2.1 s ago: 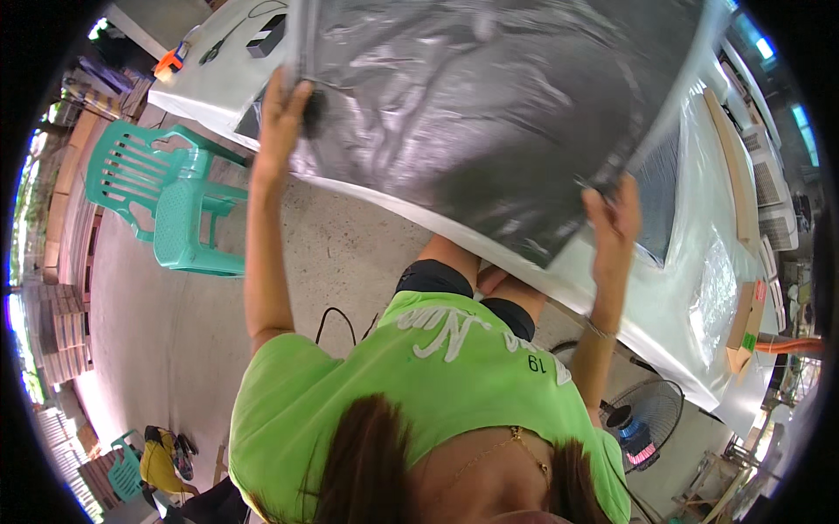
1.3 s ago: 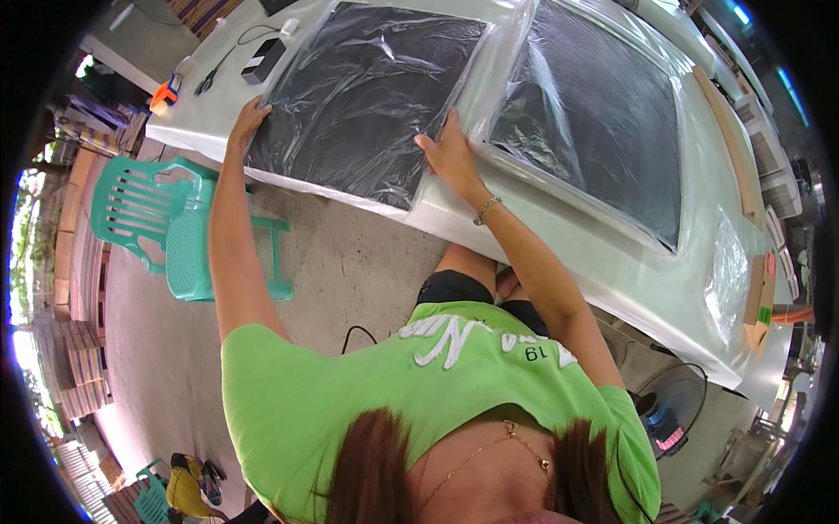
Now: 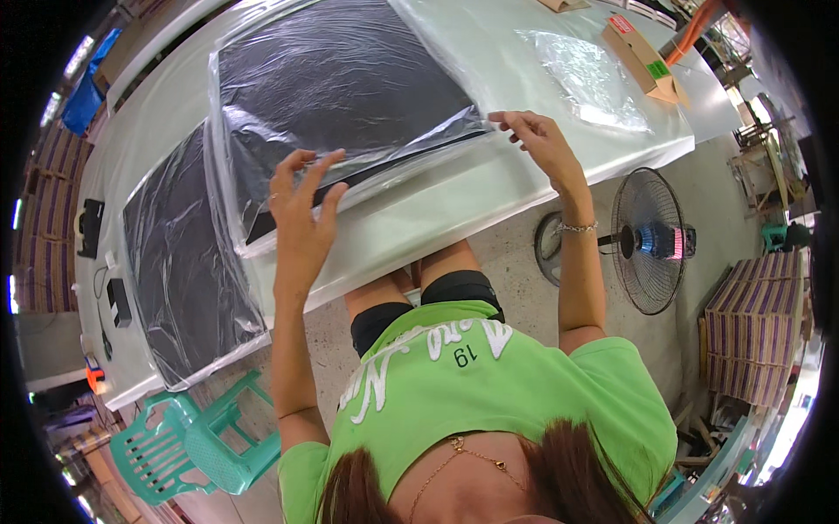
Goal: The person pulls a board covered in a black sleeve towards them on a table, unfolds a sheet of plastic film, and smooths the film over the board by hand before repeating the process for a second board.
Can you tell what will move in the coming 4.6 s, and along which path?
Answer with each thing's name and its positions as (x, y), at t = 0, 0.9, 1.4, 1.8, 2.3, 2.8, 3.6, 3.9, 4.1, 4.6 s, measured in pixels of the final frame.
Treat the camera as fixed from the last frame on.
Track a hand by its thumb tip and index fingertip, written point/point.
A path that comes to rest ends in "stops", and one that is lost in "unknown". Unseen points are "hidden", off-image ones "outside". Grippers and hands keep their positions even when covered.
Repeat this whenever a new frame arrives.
left hand: (339, 189)/(337, 157) (375, 188)/(373, 162) (483, 145)/(483, 119) (483, 137)/(488, 109) (478, 137)/(486, 120) (477, 127)/(487, 114) (472, 115)/(477, 104) stops
right hand: (507, 114)/(492, 116) (521, 115)/(513, 104) (527, 116)/(521, 101) (526, 120)/(515, 107) (513, 136)/(504, 126) (507, 145)/(499, 136) (502, 138)/(491, 135) (512, 142)/(492, 136) stops

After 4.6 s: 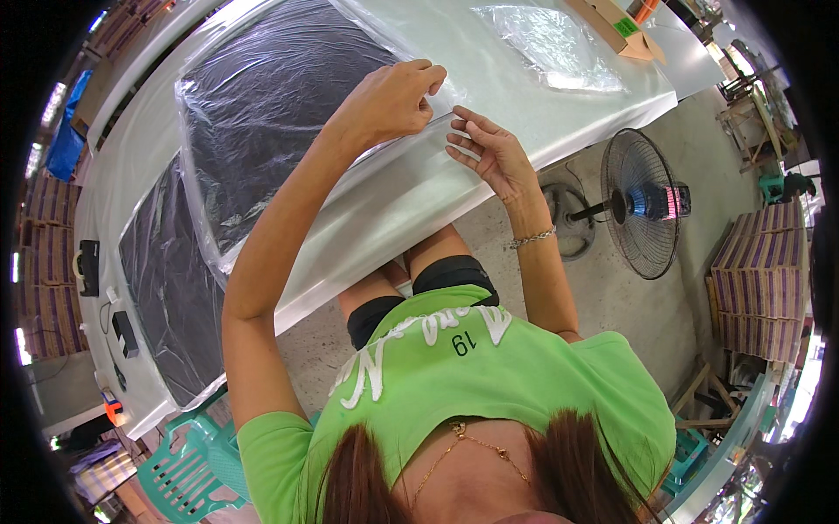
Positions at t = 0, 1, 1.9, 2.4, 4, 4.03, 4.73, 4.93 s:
black board in clear plastic sleeve: (286, 107) (286, 105) (286, 106) (283, 107) (262, 98) (259, 97) (205, 135) (186, 278)
left hand: (422, 102)/(422, 90) (419, 94)/(420, 83) (419, 96)/(420, 86) (421, 89)/(423, 74) (136, 236)/(142, 229) (143, 237)/(148, 230) (217, 303)/(203, 304) (178, 386)/(170, 384)
right hand: (470, 123)/(455, 111) (463, 117)/(451, 108) (461, 118)/(454, 104) (466, 63)/(438, 74) (485, 53)/(482, 38) (478, 63)/(475, 45) (422, 129)/(436, 86) (300, 237)/(298, 181)

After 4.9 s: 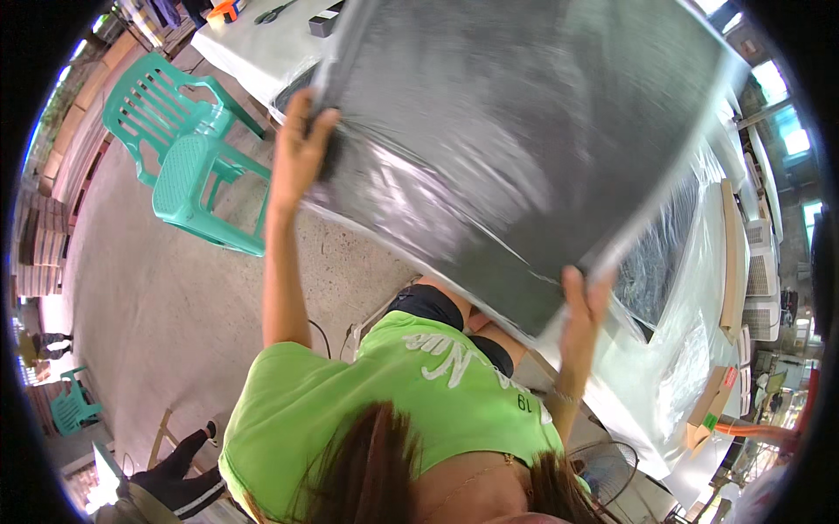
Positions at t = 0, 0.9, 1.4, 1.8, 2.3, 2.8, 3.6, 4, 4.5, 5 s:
black board in clear plastic sleeve: (511, 138) (417, 99) (410, 104) (410, 103) (428, 92) (438, 83) (515, 88) (506, 84) (526, 131) (526, 131)
left hand: (339, 110)/(330, 94) (307, 79)/(314, 57) (274, 123)/(297, 92) (271, 119)/(291, 91) (265, 116)/(285, 91) (257, 104)/(268, 89) (397, 103)/(400, 88) (399, 98)/(401, 82) (507, 96)/(522, 65) (628, 285)/(643, 276)
right hand: (571, 270)/(600, 247) (439, 170)/(480, 143) (408, 223)/(428, 180) (414, 219)/(422, 191) (420, 225)/(421, 201) (387, 215)/(390, 205) (424, 145)/(437, 136) (403, 156)/(441, 138) (490, 293)/(490, 266) (635, 354)/(641, 344)

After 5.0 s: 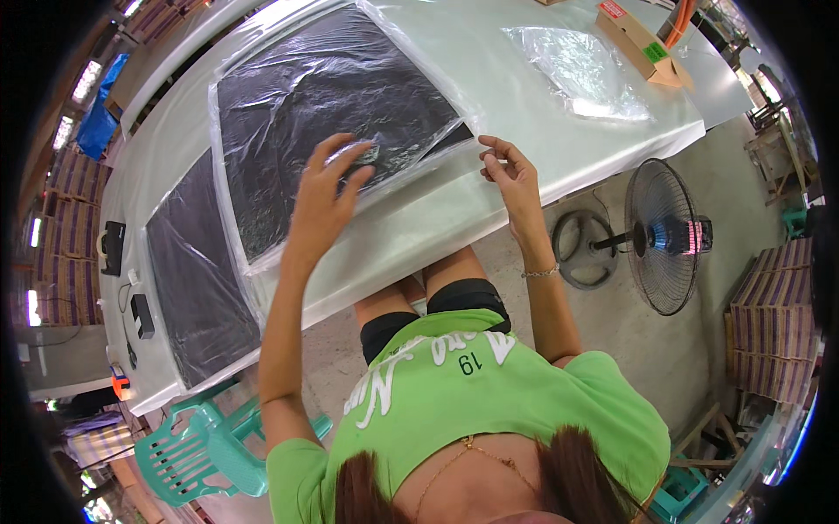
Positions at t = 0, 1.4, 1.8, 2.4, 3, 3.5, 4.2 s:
left hand: (366, 170)/(366, 144) (457, 150)/(455, 131) (457, 147)/(470, 129) (457, 143)/(465, 128) (461, 143)/(466, 131) (462, 142)/(468, 128) (459, 136)/(465, 107)

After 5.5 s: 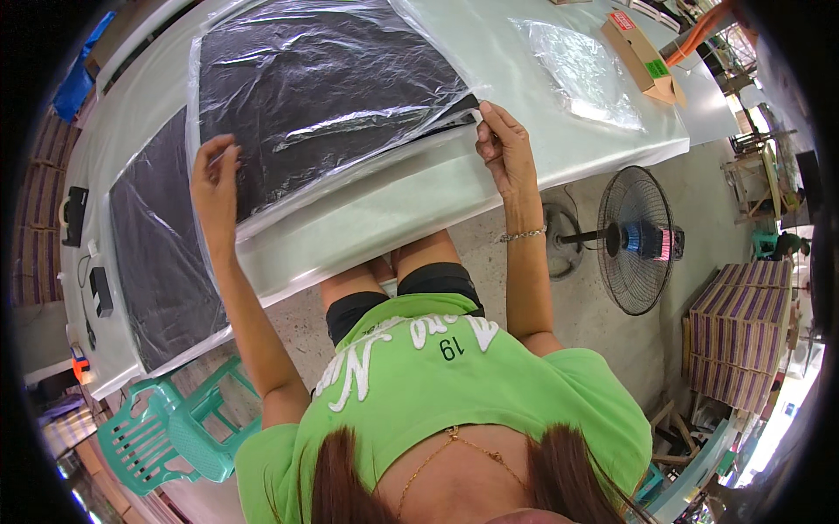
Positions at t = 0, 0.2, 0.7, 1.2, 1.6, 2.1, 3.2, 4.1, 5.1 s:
black board in clear plastic sleeve: (321, 92) (320, 97) (326, 106) (348, 186) (338, 183) (306, 67) (310, 44) (171, 260) (167, 265)
left hand: (231, 148)/(231, 137) (199, 187)/(198, 178) (193, 214)/(186, 203) (220, 238)/(221, 234) (210, 252)/(215, 248) (119, 199)/(99, 182) (236, 252)/(221, 242) (134, 329)/(125, 323) (161, 372)/(143, 346)
right hand: (488, 105)/(476, 108) (495, 94)/(475, 98) (485, 120)/(487, 87) (498, 120)/(492, 113) (495, 135)/(517, 104) (560, 33)/(577, 6) (467, 128)/(477, 98) (210, 288)/(215, 262) (245, 323)/(216, 291)

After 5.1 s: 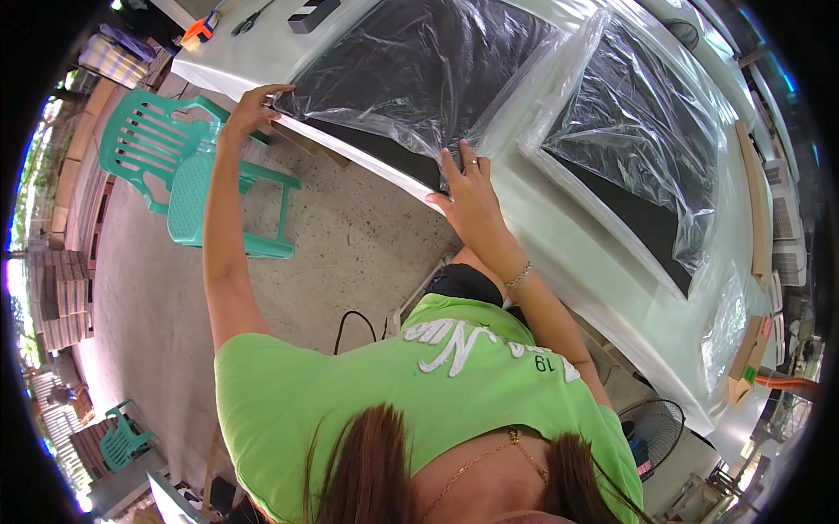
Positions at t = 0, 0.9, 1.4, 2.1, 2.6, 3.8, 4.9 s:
black board in clear plastic sleeve: (413, 76) (456, 64) stops
left hand: (275, 119)/(292, 85) (431, 87)/(451, 62) (646, 245)/(654, 240) (646, 259)/(658, 256) (652, 261)/(663, 256) (664, 256)/(680, 245) (675, 251)/(690, 243)
right hand: (429, 198)/(447, 152) (546, 225)/(548, 197) (683, 308)/(684, 300) (680, 306)/(685, 302) (675, 314)/(677, 308) (712, 295)/(697, 284) (727, 212)/(706, 203)

